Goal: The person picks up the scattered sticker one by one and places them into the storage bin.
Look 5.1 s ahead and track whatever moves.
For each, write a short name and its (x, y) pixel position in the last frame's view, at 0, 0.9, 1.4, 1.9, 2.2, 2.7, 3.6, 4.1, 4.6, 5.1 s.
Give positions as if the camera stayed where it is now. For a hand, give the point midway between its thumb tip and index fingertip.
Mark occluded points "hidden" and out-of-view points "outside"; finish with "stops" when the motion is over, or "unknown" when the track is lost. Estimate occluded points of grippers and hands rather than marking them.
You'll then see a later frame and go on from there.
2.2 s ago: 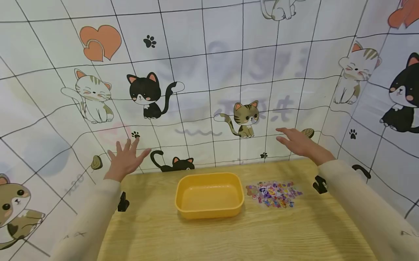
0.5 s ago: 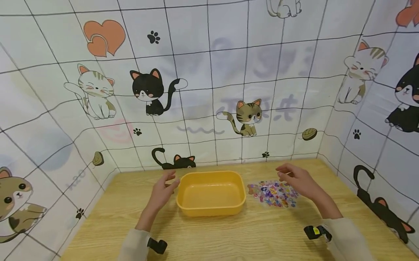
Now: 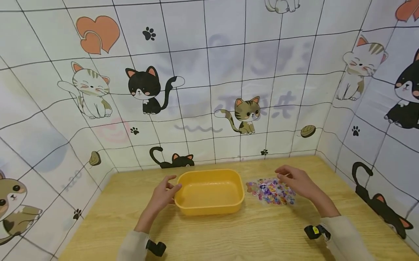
right hand: (279, 174) (286, 181) (288, 185) (286, 190) (285, 191) (288, 188) (288, 186) (288, 187) (287, 188) (290, 190)

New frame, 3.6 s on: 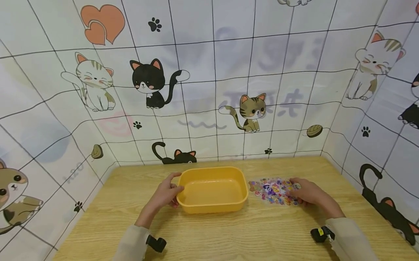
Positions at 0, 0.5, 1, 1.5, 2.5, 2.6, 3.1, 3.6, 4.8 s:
clear sticker sheet with purple ponies: (273, 188) (275, 188) (276, 188) (279, 187) (282, 188) (282, 188) (285, 185) (287, 181) (293, 171)
right hand: (292, 186) (292, 187) (291, 188) (294, 190) (300, 191) (301, 191) (303, 184) (304, 179) (309, 167)

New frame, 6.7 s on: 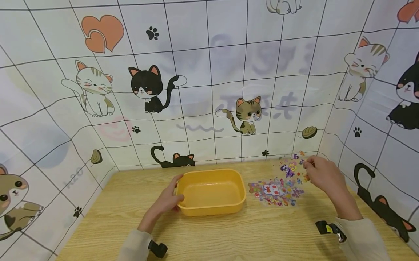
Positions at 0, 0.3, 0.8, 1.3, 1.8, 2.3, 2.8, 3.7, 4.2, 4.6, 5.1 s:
clear sticker sheet with purple ponies: (291, 168) (290, 168) (290, 169) (286, 170) (279, 167) (276, 166) (272, 166) (259, 166) (247, 164) (241, 165) (232, 165)
right hand: (306, 164) (306, 164) (305, 164) (301, 165) (294, 163) (293, 162) (288, 162) (274, 163) (262, 162) (254, 162) (245, 162)

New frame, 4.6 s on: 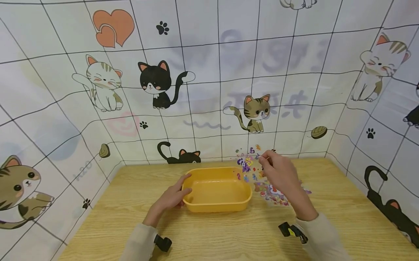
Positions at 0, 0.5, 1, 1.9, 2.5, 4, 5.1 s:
clear sticker sheet with purple ponies: (248, 164) (239, 163) (228, 163) (219, 171) (216, 182) (217, 191) (215, 193)
right hand: (262, 161) (252, 160) (241, 160) (231, 167) (226, 176) (229, 181) (231, 190)

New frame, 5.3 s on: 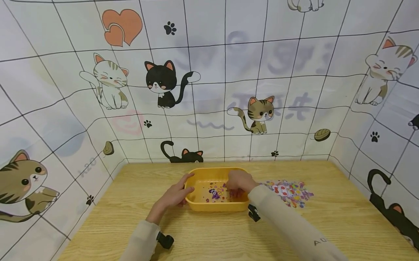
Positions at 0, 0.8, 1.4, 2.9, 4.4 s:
right hand: (233, 190) (236, 182) (256, 179) (297, 181) (304, 194)

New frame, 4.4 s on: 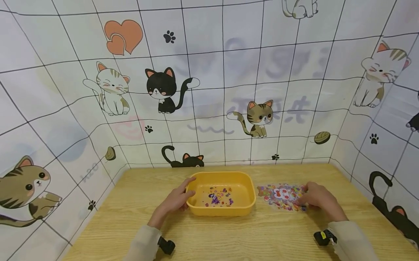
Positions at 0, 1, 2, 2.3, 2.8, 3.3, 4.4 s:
clear sticker sheet with red and white design: (282, 194) (282, 194) (284, 197) (277, 202) (278, 203) (281, 201) (284, 198)

